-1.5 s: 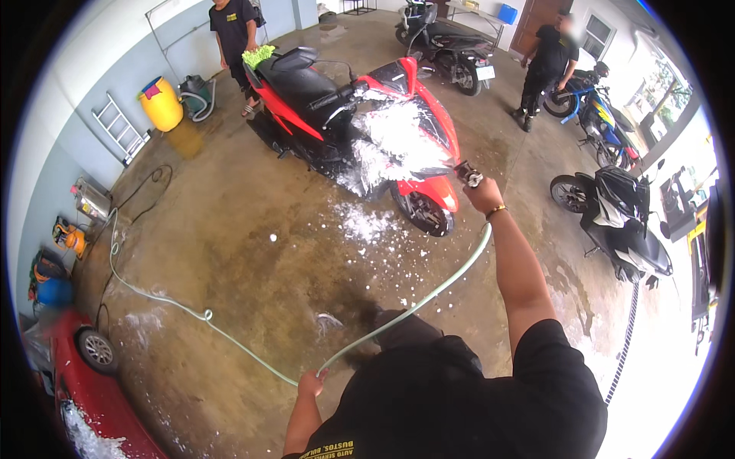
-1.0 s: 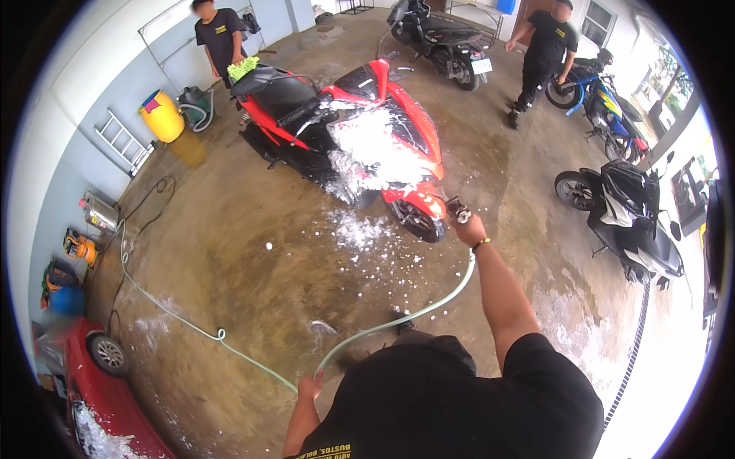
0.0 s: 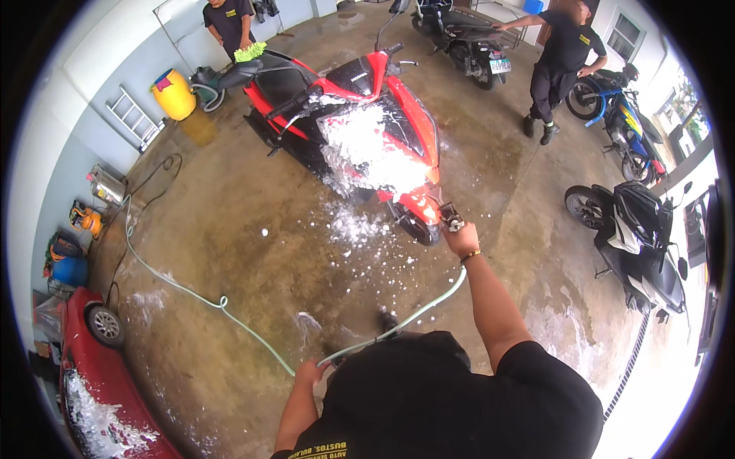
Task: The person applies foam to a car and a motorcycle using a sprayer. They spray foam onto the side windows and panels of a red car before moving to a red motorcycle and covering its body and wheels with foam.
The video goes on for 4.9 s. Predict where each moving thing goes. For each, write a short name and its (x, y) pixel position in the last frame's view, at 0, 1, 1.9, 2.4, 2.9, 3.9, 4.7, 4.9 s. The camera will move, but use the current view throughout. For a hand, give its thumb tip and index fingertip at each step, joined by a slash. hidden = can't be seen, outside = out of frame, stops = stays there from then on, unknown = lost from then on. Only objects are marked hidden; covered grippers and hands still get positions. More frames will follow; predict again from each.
metal foam spray gun: (451, 218) (441, 101) (459, 129) (488, 146) (467, 137) (467, 116) (462, 127) (465, 116)
pale green hose: (292, 373) (300, 378) (328, 393) (400, 407) (355, 363) (277, 356) (356, 399) (363, 387)
left hand: (330, 362)/(318, 365) (329, 358)/(321, 362) (350, 369)/(344, 379) (433, 390)/(423, 393) (378, 366)/(365, 360) (279, 353)/(262, 339) (390, 383)/(380, 385) (366, 381)/(360, 386)
right hand: (442, 228)/(451, 226) (432, 116)/(440, 113) (452, 143)/(458, 139) (485, 157)/(487, 150) (467, 148)/(471, 152) (466, 129)/(470, 136) (464, 138)/(466, 138) (465, 130)/(466, 130)

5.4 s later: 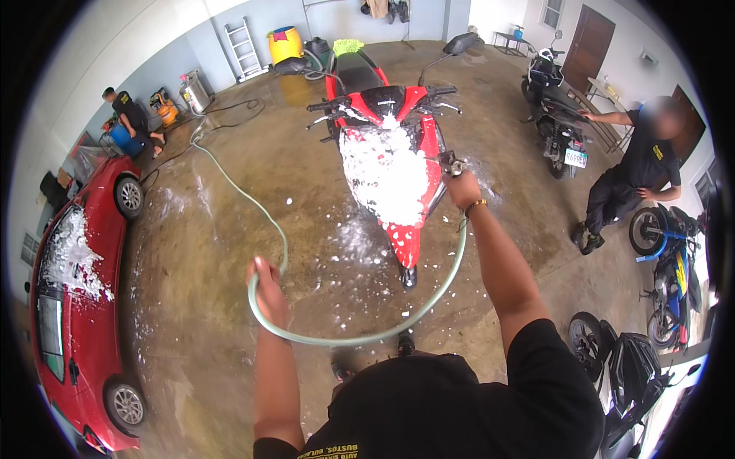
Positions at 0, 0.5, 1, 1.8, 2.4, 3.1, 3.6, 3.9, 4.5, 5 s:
metal foam spray gun: (451, 164) (470, 177) (473, 155) (475, 155) (423, 268) (454, 248) (466, 231) (455, 247) (422, 226) (404, 121)
pale green hose: (253, 287) (317, 324) (310, 338) (320, 359) (317, 358) (307, 369) (313, 358) (314, 359) (285, 340) (210, 299)
left hand: (252, 261)/(267, 273) (358, 337)/(355, 330) (343, 348)/(337, 341) (360, 365)/(347, 362) (355, 370)/(345, 364) (345, 375)/(336, 373) (349, 368)/(339, 367) (351, 358)/(340, 361) (284, 343)/(288, 348) (208, 303)/(210, 303)
right hand: (445, 176)/(452, 178) (459, 189)/(466, 190) (465, 169)/(472, 173) (466, 167)/(473, 172) (420, 277)/(425, 277) (447, 254)/(453, 257) (457, 237)/(464, 243) (450, 254)/(454, 257) (419, 237)/(422, 234) (392, 131)/(402, 131)

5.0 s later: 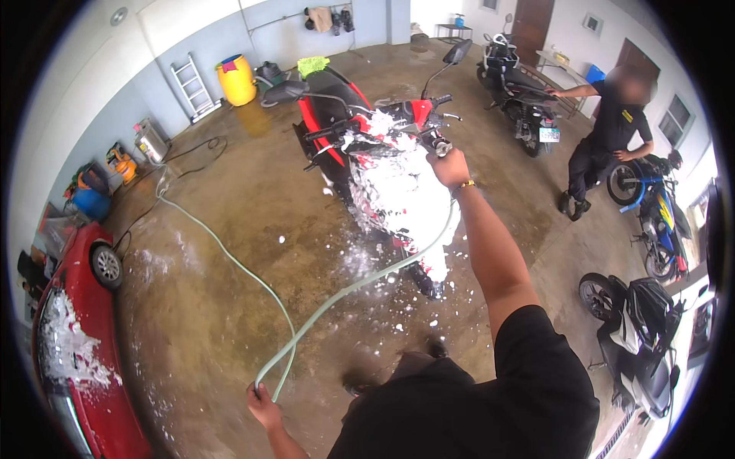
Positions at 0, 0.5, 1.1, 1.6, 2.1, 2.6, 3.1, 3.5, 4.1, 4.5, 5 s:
metal foam spray gun: (438, 145) (457, 127) (442, 151) (348, 225) (333, 239) (306, 201) (317, 196) (331, 188) (327, 184) (309, 178) (309, 183)
pale green hose: (258, 380) (227, 270) (203, 243) (138, 232) (191, 191) (192, 168) (232, 146) (286, 147) (282, 156) (274, 148) (268, 146)
left hand: (258, 385)/(259, 384) (227, 275)/(229, 280) (202, 245)/(202, 243) (133, 223)/(136, 220) (194, 183)/(186, 182) (194, 160)/(186, 166) (232, 147)/(232, 148) (283, 147)/(290, 146) (279, 153)/(294, 157) (270, 147)/(282, 151) (265, 145)/(273, 147)
right hand: (429, 157)/(435, 155) (443, 137)/(451, 143) (425, 158)/(425, 166) (339, 228)/(346, 230) (324, 239)/(330, 246) (300, 204)/(307, 208) (310, 194)/(312, 202) (325, 184)/(323, 191) (324, 179)/(322, 187) (305, 172)/(305, 178) (307, 176)/(305, 181)

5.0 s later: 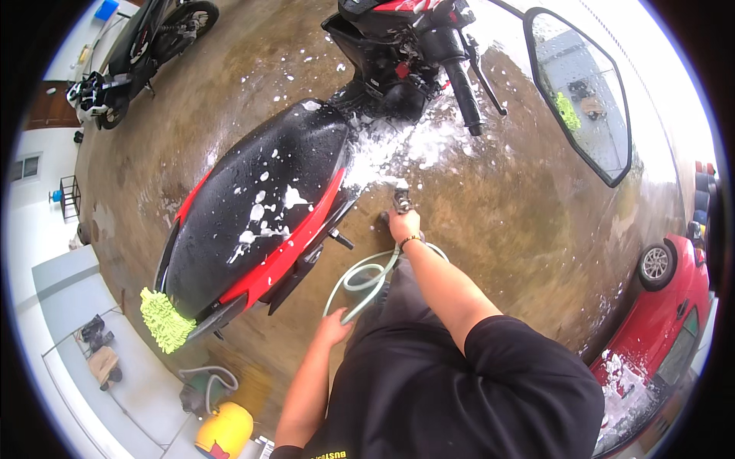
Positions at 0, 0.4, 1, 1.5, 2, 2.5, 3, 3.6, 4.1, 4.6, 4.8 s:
metal foam spray gun: (402, 201) (433, 158) (423, 138) (402, 142) (395, 105) (392, 106) (394, 124) (403, 136) (376, 87) (386, 90) (388, 97)
pale green hose: (349, 317) (352, 303) (356, 300) (364, 303) (364, 308) (367, 306) (369, 311) (361, 312) (362, 285) (348, 283) (342, 288)
left hand: (351, 322)/(345, 307) (354, 308)/(348, 302) (357, 307)/(352, 303) (361, 308)/(356, 310) (364, 311)/(359, 312) (366, 314)/(361, 311) (368, 317)/(364, 314) (361, 316)/(358, 314) (364, 288)/(359, 287) (349, 289)/(347, 288) (344, 295)/(341, 293)
right hand: (393, 209)/(398, 212) (420, 165)/(422, 169) (406, 150)/(413, 148) (395, 153)/(402, 155) (386, 115)/(393, 111) (387, 117)/(394, 114) (389, 135)/(393, 136) (401, 143)/(409, 137) (370, 100)/(375, 93) (379, 99)/(386, 94) (380, 107)/(389, 99)

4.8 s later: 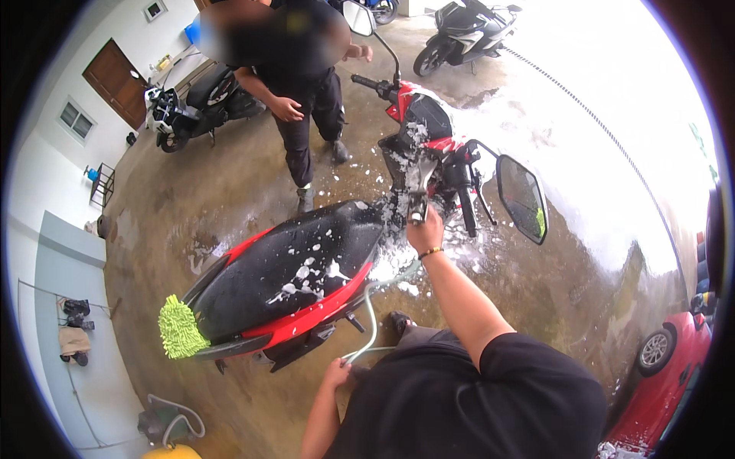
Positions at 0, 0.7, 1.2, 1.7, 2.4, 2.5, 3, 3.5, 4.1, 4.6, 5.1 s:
metal foam spray gun: (418, 208) (415, 165) (399, 138) (429, 175) (435, 276) (433, 281) (415, 254) (397, 195) (393, 206) (398, 200) (386, 277)
pale green hose: (350, 359) (349, 362) (346, 360) (346, 361) (346, 378) (346, 379) (351, 377) (375, 363) (380, 360) (382, 375) (362, 389)
left hand: (351, 365)/(348, 363) (348, 366)/(346, 365) (345, 366)/(343, 362) (344, 365)/(343, 361) (345, 382)/(343, 378) (346, 382)/(344, 379) (350, 380)/(349, 376) (374, 366)/(372, 364) (381, 362)/(378, 361) (384, 380)/(380, 382) (367, 389)/(367, 389)
right hand: (412, 215)/(419, 210) (411, 172)/(415, 168) (403, 142)/(409, 145) (425, 184)/(432, 184) (422, 286)/(428, 280) (418, 292)/(424, 285) (406, 259)/(406, 259) (392, 201)/(406, 197) (395, 214)/(406, 209) (398, 205)/(407, 204) (393, 287)/(398, 283)

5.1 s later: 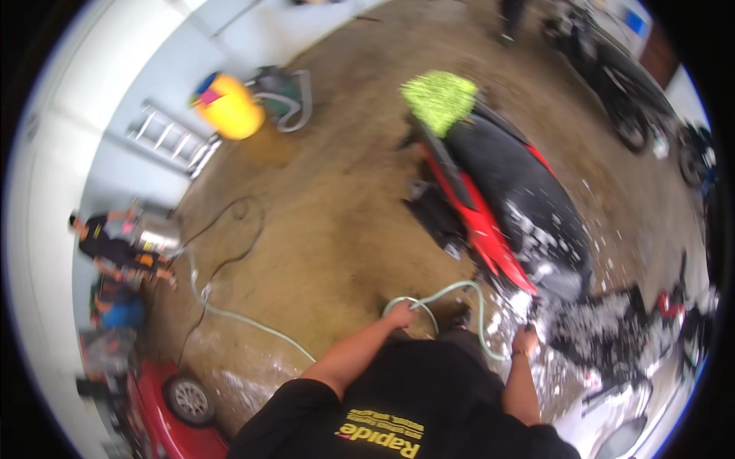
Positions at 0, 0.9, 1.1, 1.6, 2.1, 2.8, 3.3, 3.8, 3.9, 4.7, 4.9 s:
metal foam spray gun: (532, 316) (458, 265) (459, 264) (484, 307) (479, 306) (486, 349) (474, 342) (466, 333) (473, 342) (494, 374) (498, 373)
pale green hose: (416, 304) (376, 304) (384, 304) (401, 306) (389, 301) (365, 320) (370, 334) (368, 334) (374, 337) (397, 365) (424, 383)
left hand: (417, 310)/(415, 308) (376, 307)/(376, 310) (382, 307)/(382, 311) (398, 306)/(393, 309) (383, 300)/(378, 301) (361, 319)/(358, 319) (365, 334)/(364, 330) (363, 333)/(363, 332) (370, 337)/(371, 335) (407, 366)/(412, 351) (424, 390)/(440, 369)
right hand: (524, 325)/(525, 327) (456, 281)/(466, 275) (458, 276)/(469, 274) (483, 321)/(491, 319) (477, 320)/(486, 321) (481, 367)/(487, 367) (470, 359)/(474, 357) (465, 352)/(469, 351) (471, 359)/(475, 358) (483, 377)/(481, 380) (481, 373)/(479, 375)

